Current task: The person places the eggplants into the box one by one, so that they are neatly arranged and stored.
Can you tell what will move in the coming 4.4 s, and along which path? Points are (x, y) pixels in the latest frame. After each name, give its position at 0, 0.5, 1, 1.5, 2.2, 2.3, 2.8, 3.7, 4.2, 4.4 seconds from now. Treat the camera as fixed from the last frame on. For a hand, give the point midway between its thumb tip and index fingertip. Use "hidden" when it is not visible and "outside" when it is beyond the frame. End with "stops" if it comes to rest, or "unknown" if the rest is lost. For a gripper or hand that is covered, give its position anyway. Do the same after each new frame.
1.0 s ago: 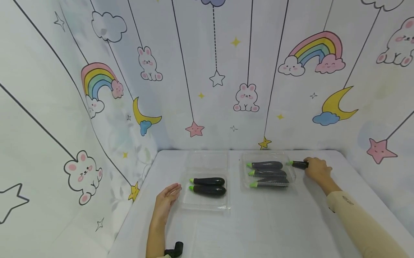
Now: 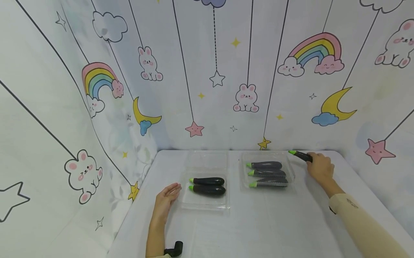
dark purple eggplant with green stem: (307, 158) (302, 153) (298, 149) (290, 148) (274, 148) (271, 149) (263, 152) (248, 161) (242, 165) (239, 166)
right hand: (311, 158) (307, 154) (302, 150) (294, 148) (278, 149) (275, 150) (266, 153) (251, 162) (245, 167) (242, 168)

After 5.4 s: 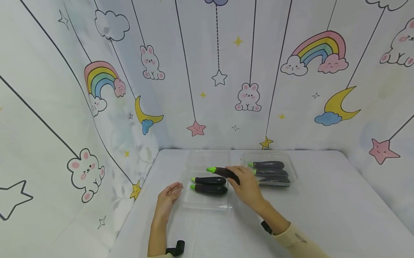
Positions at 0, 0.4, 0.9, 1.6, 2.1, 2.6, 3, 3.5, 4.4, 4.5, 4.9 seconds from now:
dark purple eggplant with green stem: (224, 173) (216, 176) (204, 183) (203, 196) (205, 199) stops
left hand: (180, 188) (180, 188) (180, 188) (180, 188) (180, 188) (180, 188) (178, 185) (178, 175) (182, 168) stops
right hand: (227, 174) (219, 177) (208, 184) (205, 197) (210, 199) (212, 193) (221, 176) (230, 167) stops

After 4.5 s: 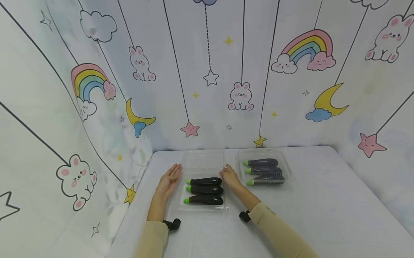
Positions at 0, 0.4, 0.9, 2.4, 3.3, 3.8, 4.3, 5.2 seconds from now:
left hand: (177, 170) (177, 169) (176, 169) (176, 171) (169, 177) (168, 183) (168, 191) (173, 203)
right hand: (226, 168) (224, 167) (223, 167) (226, 168) (225, 169) (227, 170) (229, 177) (228, 209)

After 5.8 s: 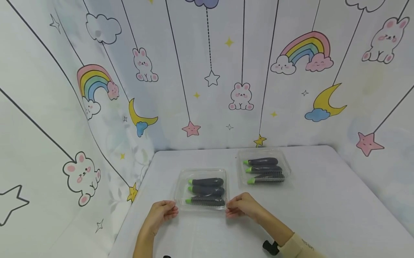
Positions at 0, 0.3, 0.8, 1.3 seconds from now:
dark purple eggplant with green stem: (206, 201) (206, 201) (207, 198) (209, 192)
left hand: (176, 205) (176, 205) (178, 203) (181, 198)
right hand: (228, 207) (228, 208) (229, 204) (233, 196)

